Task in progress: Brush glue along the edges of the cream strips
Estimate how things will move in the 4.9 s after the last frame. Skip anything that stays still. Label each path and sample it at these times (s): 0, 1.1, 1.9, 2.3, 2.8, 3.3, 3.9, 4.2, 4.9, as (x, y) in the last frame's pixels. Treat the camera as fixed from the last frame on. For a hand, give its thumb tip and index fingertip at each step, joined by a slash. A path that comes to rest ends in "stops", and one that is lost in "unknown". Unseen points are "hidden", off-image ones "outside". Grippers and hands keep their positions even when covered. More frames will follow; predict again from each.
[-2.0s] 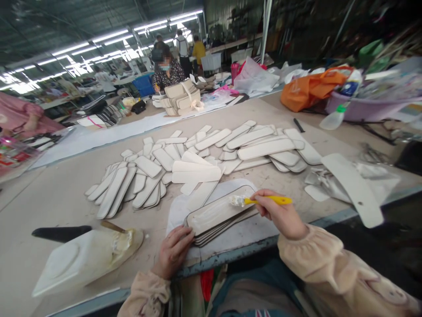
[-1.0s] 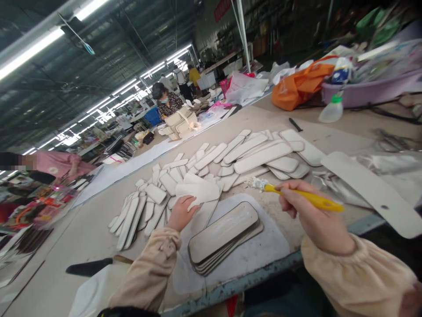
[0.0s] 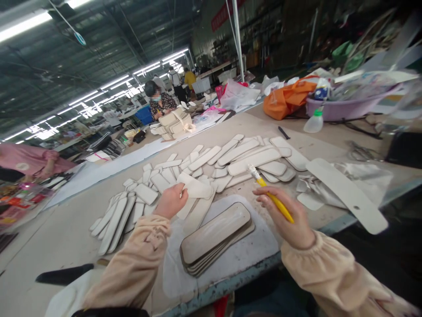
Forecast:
yellow-handled glue brush: (270, 194) (252, 210) (246, 212) (246, 213) (246, 213) (217, 232) (241, 218) (248, 208) (251, 208)
cream strip: (194, 187) (216, 229) (215, 232) (217, 231) (216, 231) (213, 235) (213, 234) (216, 231) (214, 231)
left hand: (186, 192)/(185, 195) (188, 239)/(185, 240) (188, 240)/(184, 237) (182, 247)/(179, 241) (186, 250)/(183, 243) (188, 250)/(182, 242) (187, 250)/(182, 242) (187, 250)/(183, 240) (181, 252)/(176, 250)
right hand: (262, 201)/(260, 193) (245, 214)/(247, 213) (242, 216)/(243, 215) (240, 217)/(243, 213) (241, 217)/(243, 214) (215, 246)/(215, 241) (236, 232)/(237, 225) (242, 216)/(243, 209) (242, 216)/(248, 210)

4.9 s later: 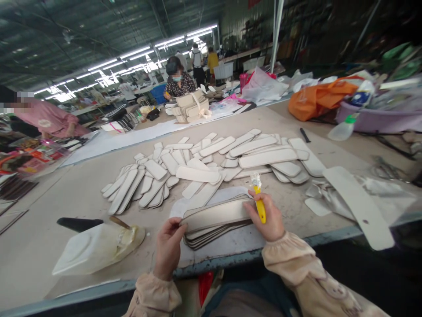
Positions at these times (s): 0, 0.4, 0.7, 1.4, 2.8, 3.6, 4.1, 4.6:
yellow-handled glue brush: (259, 200) (271, 190) (286, 176) (314, 174) (301, 177) (301, 174) (306, 171) (293, 170)
cream strip: (218, 214) (216, 199) (219, 186) (226, 188) (230, 196) (227, 198) (232, 184) (219, 149)
left hand: (186, 225)/(181, 222) (176, 205)/(170, 202) (184, 191)/(188, 188) (214, 193)/(209, 186) (210, 204)/(210, 200) (213, 204)/(212, 200) (211, 174)/(213, 172) (203, 143)/(203, 143)
right hand: (249, 206)/(255, 201) (254, 194)/(266, 189) (265, 174)/(276, 173) (289, 171)/(300, 172) (284, 176)/(293, 179) (287, 174)/(296, 177) (295, 167)/(300, 172) (283, 170)/(283, 169)

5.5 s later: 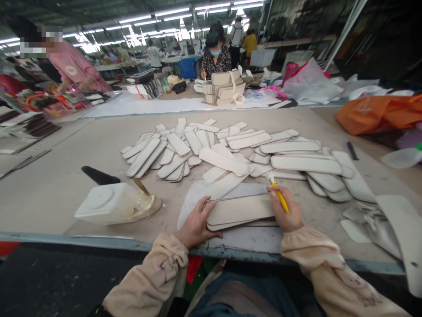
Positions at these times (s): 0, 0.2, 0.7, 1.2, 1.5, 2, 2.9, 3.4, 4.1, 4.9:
yellow-handled glue brush: (278, 192) (281, 192) (242, 208) (290, 202) (259, 217) (257, 208) (264, 206) (300, 196) (228, 226) (365, 208)
left hand: (221, 238)/(217, 202) (219, 240)/(212, 199) (212, 227)/(212, 220) (213, 224)/(215, 220) (212, 224)/(214, 221) (212, 224)/(214, 222) (213, 224)/(214, 222) (213, 222)/(215, 222) (213, 223)/(215, 223) (208, 184)/(208, 180)
right hand: (272, 195)/(272, 189) (276, 195)/(275, 188) (241, 200)/(237, 206) (285, 194)/(283, 204) (254, 214)/(256, 220) (259, 198)/(253, 210) (259, 197)/(257, 207) (295, 190)/(291, 198) (226, 223)/(224, 227) (369, 202)/(356, 201)

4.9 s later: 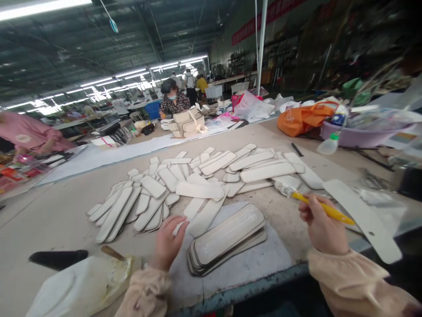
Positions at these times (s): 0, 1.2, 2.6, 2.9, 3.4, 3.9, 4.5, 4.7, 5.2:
yellow-handled glue brush: (314, 203) (329, 232) (263, 208) (265, 208) (264, 207) (264, 206) (239, 232) (262, 214) (272, 207)
right hand: (313, 198)/(307, 199) (311, 259)/(327, 243) (253, 210)/(259, 209) (252, 211)/(259, 208) (253, 209)/(260, 208) (253, 209)/(259, 208) (234, 250)/(236, 240) (253, 223)/(256, 216) (261, 212)/(264, 207)

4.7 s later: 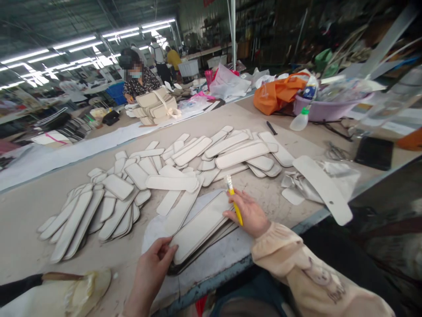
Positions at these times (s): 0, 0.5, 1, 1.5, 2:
yellow-handled glue brush: (234, 201) (242, 193) (274, 187) (307, 188) (309, 183)
cream strip: (202, 226) (205, 227) (212, 223) (239, 223) hidden
left hand: (178, 245)/(173, 241) (176, 247)/(169, 243) (172, 250)/(176, 238) (198, 241)/(199, 233) unknown
right hand: (224, 212)/(228, 204) (231, 200)/(235, 194) (254, 193)/(266, 185) (287, 194)/(297, 186) (294, 184)/(300, 182)

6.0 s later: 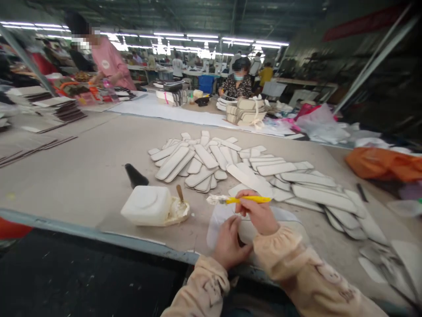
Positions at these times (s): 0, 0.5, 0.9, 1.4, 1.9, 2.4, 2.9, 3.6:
yellow-handled glue brush: (240, 200) (292, 231) (275, 227) (342, 237) (280, 236) (337, 239) (361, 239) (397, 239)
left hand: (252, 244)/(241, 218) (242, 243)/(248, 240) (243, 242)/(248, 241) (244, 242)/(249, 243) (246, 244)/(249, 245) (244, 244)/(250, 244) (247, 240)/(249, 239) (268, 195)/(267, 192)
right hand: (241, 199)/(237, 199) (297, 226)/(289, 230) (278, 221)/(273, 231) (338, 230)/(331, 239) (280, 230)/(276, 243) (335, 234)/(330, 250) unknown

